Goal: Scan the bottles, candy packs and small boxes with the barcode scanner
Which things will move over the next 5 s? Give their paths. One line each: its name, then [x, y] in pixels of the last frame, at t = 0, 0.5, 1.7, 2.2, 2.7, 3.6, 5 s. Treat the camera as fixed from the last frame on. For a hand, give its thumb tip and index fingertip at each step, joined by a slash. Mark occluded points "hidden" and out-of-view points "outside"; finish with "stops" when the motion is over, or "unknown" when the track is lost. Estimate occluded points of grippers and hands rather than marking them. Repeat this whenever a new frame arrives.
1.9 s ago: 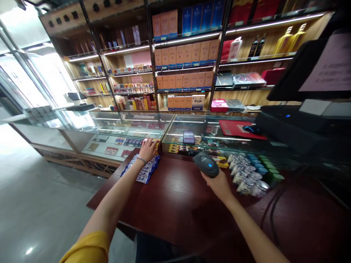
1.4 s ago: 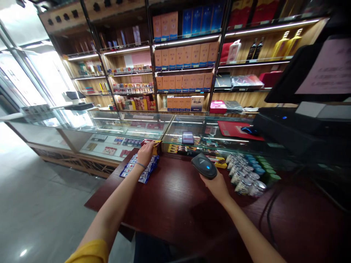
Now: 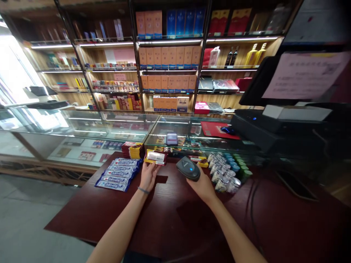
black handheld barcode scanner: [188, 169] [219, 158] [240, 158] [219, 160] [191, 166] [197, 166] hidden
small red and yellow box: [156, 157] [179, 157] [204, 158] [201, 158] stops
small red and yellow box: [132, 145] [132, 145] [132, 145] [132, 145] [135, 146] [157, 153] [185, 151]
left hand: [155, 162]/[152, 159] [177, 159]/[175, 157] [201, 166]/[207, 160] [163, 156]/[166, 151] [135, 154]/[137, 144] [154, 156]/[152, 154] [184, 154]/[182, 151]
right hand: [187, 177]/[189, 170] [212, 163]/[215, 161] [230, 162]/[232, 162] [211, 165]/[214, 165] [187, 172]/[191, 165] [192, 173]/[196, 163] unknown

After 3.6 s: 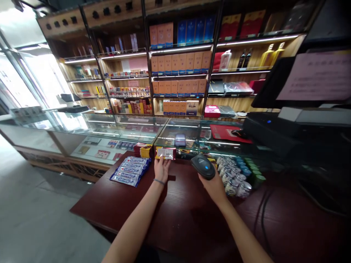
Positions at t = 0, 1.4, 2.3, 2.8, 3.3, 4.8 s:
black handheld barcode scanner: [203, 167] hidden [248, 160] [231, 161] hidden [190, 173]
small red and yellow box: [166, 153] [192, 152] [210, 159] [207, 158] stops
small red and yellow box: [143, 146] [143, 146] [143, 146] [143, 146] [145, 146] [165, 157]
left hand: [162, 155]/[161, 154] [192, 155]/[190, 152] [209, 166]/[214, 163] [184, 154]/[188, 149] [148, 153]/[149, 144] [163, 160]/[162, 156]

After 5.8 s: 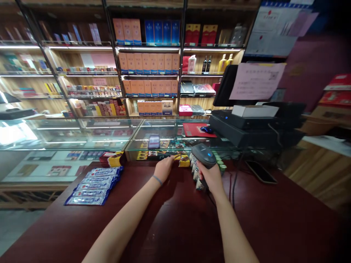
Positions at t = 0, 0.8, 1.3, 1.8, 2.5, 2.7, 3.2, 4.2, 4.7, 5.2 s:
black handheld barcode scanner: [204, 155] [212, 154] [196, 158] [163, 169] [166, 171] [168, 172] [160, 179] [195, 165] [217, 155] [219, 156]
small red and yellow box: [112, 155] [112, 155] [112, 155] [115, 155] [125, 155] [138, 162] [136, 166] [157, 158] [184, 155] [185, 155]
left hand: [173, 163]/[175, 159] [183, 163]/[187, 159] [154, 157]/[157, 153] [117, 162]/[118, 152] [126, 160]/[125, 155] [134, 165]/[133, 165] [134, 169]/[132, 168] [155, 159]/[155, 155] [182, 161]/[187, 157] [184, 163]/[189, 159]
right hand: [197, 160]/[201, 165] [203, 159]/[207, 166] [187, 163]/[191, 173] [159, 178]/[161, 175] [162, 180]/[164, 173] [164, 180]/[168, 170] [161, 188]/[161, 179] unknown

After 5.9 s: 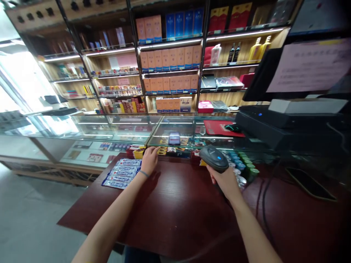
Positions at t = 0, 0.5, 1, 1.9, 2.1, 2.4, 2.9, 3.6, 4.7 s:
black handheld barcode scanner: [214, 159] [183, 168] [188, 167] [183, 174] [183, 174] [189, 169] [227, 159] [249, 158] [195, 162]
small red and yellow box: [136, 148] [139, 149] [143, 145] [158, 159] [157, 159] [161, 158] [188, 148] [209, 152] [202, 154]
left hand: [157, 154]/[160, 147] [139, 157]/[143, 149] [141, 152]/[143, 146] [154, 162]/[154, 160] [155, 162]/[154, 160] [161, 162]/[158, 158] [186, 152]/[186, 149] [207, 159]/[211, 157] [149, 154]/[151, 147]
right hand: [206, 165]/[212, 176] [180, 176]/[181, 175] [185, 174]/[186, 172] [184, 183]/[184, 175] [184, 183]/[185, 174] [190, 178]/[191, 169] [224, 164]/[226, 157] [240, 164]/[242, 161] [190, 169]/[192, 168]

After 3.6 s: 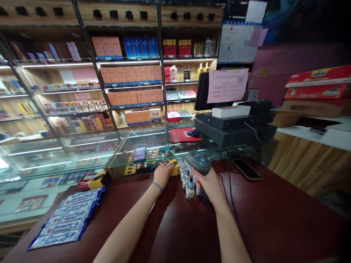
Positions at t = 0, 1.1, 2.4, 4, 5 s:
black handheld barcode scanner: [198, 162] [155, 177] [151, 186] [177, 167] [198, 161]
small red and yellow box: [172, 162] [161, 167] [161, 167] [161, 167] hidden
small red and yellow box: [92, 177] [93, 174] [116, 178] [139, 163] [171, 162]
left hand: [171, 169]/[175, 165] [108, 180]/[110, 170] [106, 184]/[108, 181] [136, 168]/[135, 165] [172, 171]/[175, 165]
right hand: [191, 169]/[195, 166] [150, 187]/[153, 184] [148, 197]/[152, 184] [173, 174]/[176, 166] [191, 167]/[196, 170]

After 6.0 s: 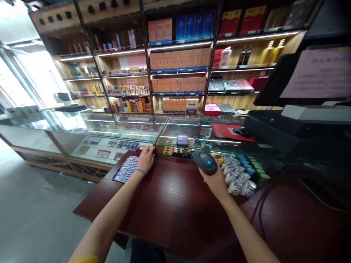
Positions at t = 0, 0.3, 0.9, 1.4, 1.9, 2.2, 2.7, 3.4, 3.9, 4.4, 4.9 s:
black handheld barcode scanner: [205, 161] [186, 169] [191, 168] [196, 172] [190, 176] [193, 173] [236, 161] [266, 163] [244, 159] [225, 157] [196, 159]
small red and yellow box: [144, 149] [147, 150] [148, 148] [164, 156] [164, 158] [166, 158] [190, 153] [225, 154] [227, 154] [210, 154] [210, 154]
left hand: [154, 155]/[156, 148] [147, 156]/[150, 149] [150, 152]/[153, 148] [163, 159]/[161, 159] [162, 162]/[161, 160] [164, 161]/[162, 159] [186, 155]/[184, 152] [219, 161]/[219, 158] [217, 161]/[218, 156] [176, 155]/[177, 149] [149, 156]/[151, 149]
right hand: [198, 168]/[203, 163] [183, 177]/[187, 170] [188, 176]/[191, 169] [195, 181]/[197, 171] [191, 186]/[192, 179] [195, 183]/[197, 174] [229, 166]/[232, 161] [253, 166]/[256, 168] unknown

